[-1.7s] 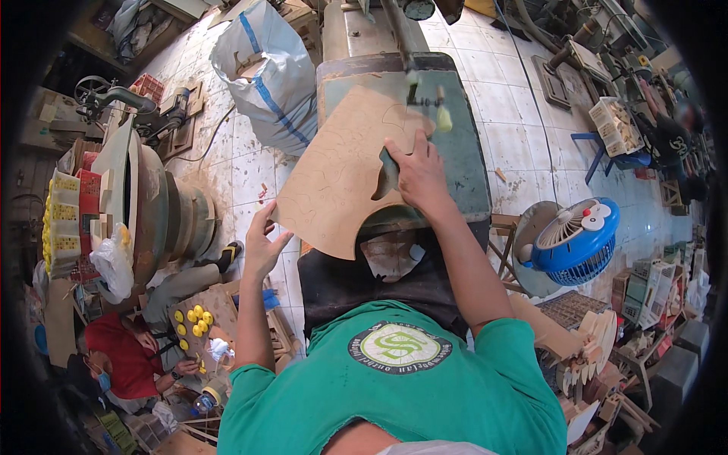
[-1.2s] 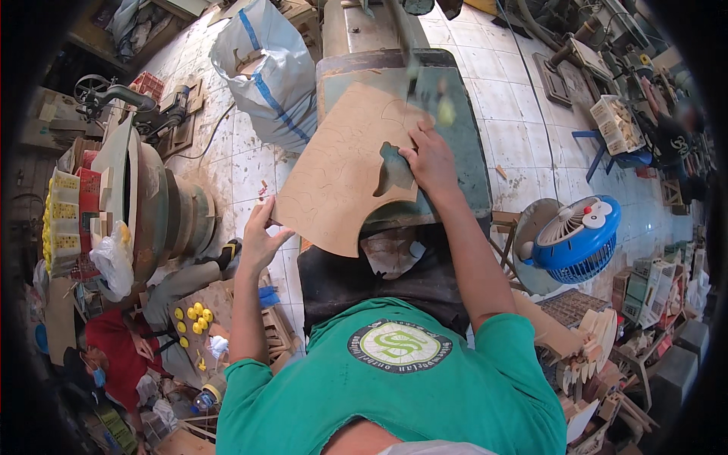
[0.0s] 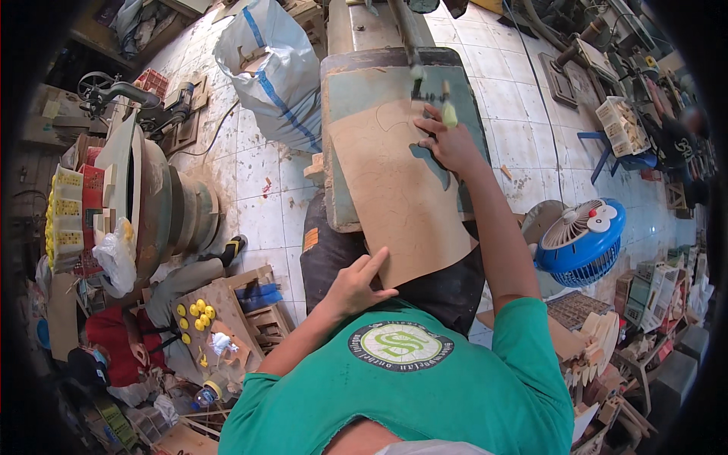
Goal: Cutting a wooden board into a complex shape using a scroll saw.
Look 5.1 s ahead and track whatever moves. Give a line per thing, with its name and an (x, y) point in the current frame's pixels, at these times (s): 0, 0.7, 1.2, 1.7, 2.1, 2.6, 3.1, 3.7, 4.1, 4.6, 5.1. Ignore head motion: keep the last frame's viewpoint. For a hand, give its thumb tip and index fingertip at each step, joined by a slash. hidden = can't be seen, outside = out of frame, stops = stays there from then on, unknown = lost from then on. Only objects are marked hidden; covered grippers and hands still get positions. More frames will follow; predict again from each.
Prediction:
large wooden board with traced outlines: (398, 191) (402, 189) (398, 189) (387, 184) (382, 182) (380, 180) (372, 173) (361, 166) (352, 158) (349, 155) (346, 147)
left hand: (390, 293)/(385, 247) (405, 289)/(400, 243) (390, 286)/(384, 241) (368, 278)/(360, 236) (358, 277)/(350, 237) (364, 270)/(343, 232) (343, 260)/(327, 220) (318, 239)/(303, 205) (321, 229)/(303, 210) (314, 211)/(300, 193) (305, 195)/(294, 178)

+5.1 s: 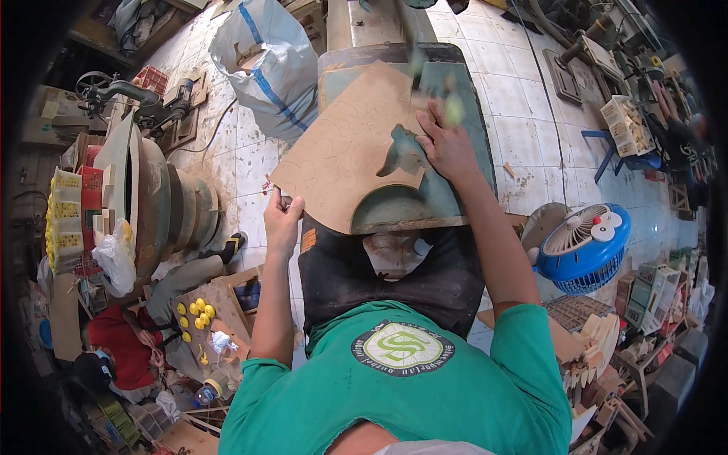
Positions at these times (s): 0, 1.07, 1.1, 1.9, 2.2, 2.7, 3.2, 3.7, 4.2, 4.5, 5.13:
large wooden board with traced outlines: (344, 147) (340, 128) (341, 127) (342, 115) (343, 113) (343, 111) (344, 112) (346, 110) (344, 108) (344, 108) (353, 109)
small curved wooden cutout: hidden hidden hidden hidden hidden hidden hidden (421, 116) (423, 128) (451, 145) (456, 170)
left hand: (301, 196)/(291, 179) (293, 166)/(281, 152) (293, 165)/(281, 151) (285, 136)/(280, 125) (286, 131)/(281, 120) (287, 129)/(282, 117) (287, 129)/(282, 118) (287, 129)/(283, 119) (282, 129)/(296, 128) (284, 129)/(299, 127) (266, 187)/(272, 191)
right hand: (420, 138)/(420, 114) (426, 148)/(419, 121) (425, 148)/(419, 121) (421, 150)/(418, 123) (421, 150)/(420, 123) (420, 152)/(420, 124) (419, 153)/(419, 126) (419, 152)/(420, 126) (423, 146)/(438, 121) (439, 171)/(459, 145) (463, 179)/(481, 137)

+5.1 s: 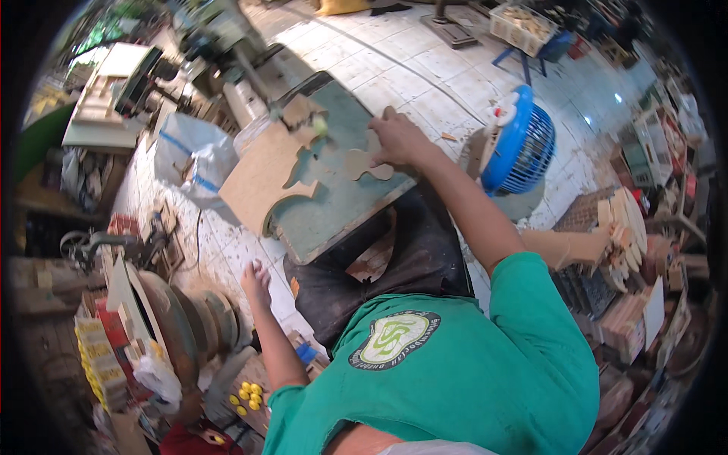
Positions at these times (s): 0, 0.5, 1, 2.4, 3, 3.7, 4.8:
large wooden board with traced outlines: (264, 173) (264, 173) (264, 173) (264, 173) (255, 175) (254, 224) (443, 264)
small curved wooden cutout: (367, 163) (365, 146) (641, 204) hidden hidden hidden hidden
left hand: (247, 263)/(254, 264) (275, 292)/(282, 292) (269, 270)/(276, 272) (240, 254)/(247, 255) (236, 214)/(247, 215) (247, 271)/(252, 265) (339, 263)/(349, 265)
right hand: (376, 165)/(371, 125) (371, 151)/(371, 142) (643, 222)/(648, 220) (514, 297)/(514, 298) (479, 256)/(480, 261) (423, 212)/(418, 214) (555, 191)/(559, 181)

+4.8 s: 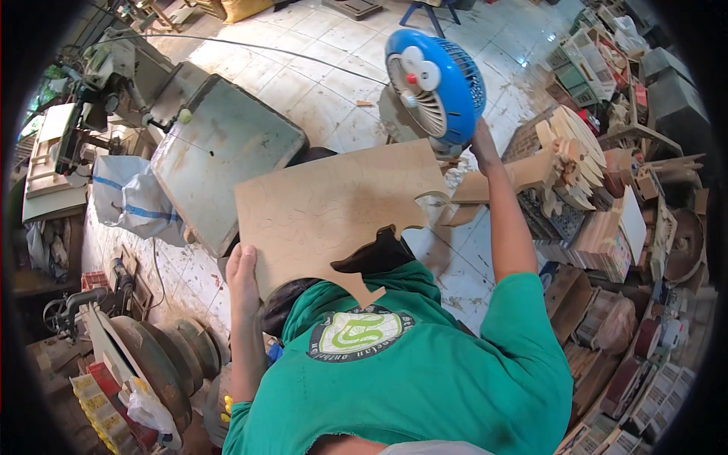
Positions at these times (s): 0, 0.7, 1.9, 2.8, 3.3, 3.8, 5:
large wooden board with traced outlines: (336, 210) (289, 206) (267, 242) (489, 199) (453, 222) (444, 221) (442, 208)
left hand: (246, 242)/(259, 243) (235, 248)/(244, 248) (228, 272)/(237, 268) (365, 226)/(368, 221) (187, 249)/(189, 246) (209, 259)/(202, 260) (345, 136)/(349, 136)
right hand: (471, 115)/(476, 106) (458, 126)/(456, 129) (436, 139)/(429, 139) (581, 193)/(569, 186) (471, 214)/(481, 209) (453, 224)/(461, 219) (454, 195)/(462, 194)

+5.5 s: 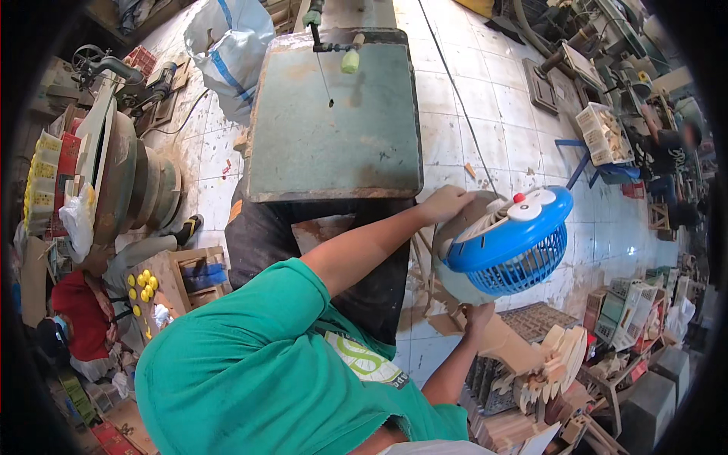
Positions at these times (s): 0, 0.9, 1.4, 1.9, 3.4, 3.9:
large wooden board with traced outlines: (448, 303) (459, 290) (472, 332) (507, 437) (318, 184) (307, 176)
left hand: (471, 193)/(462, 203) (484, 194)/(478, 201) (433, 234)/(435, 229) (415, 275)/(413, 270) (250, 197)/(255, 174) (250, 194)/(255, 171)
right hand: (471, 295)/(479, 289) (485, 283)/(495, 281) (501, 332)/(506, 340) outside (386, 221)/(422, 192) (360, 216)/(372, 151)

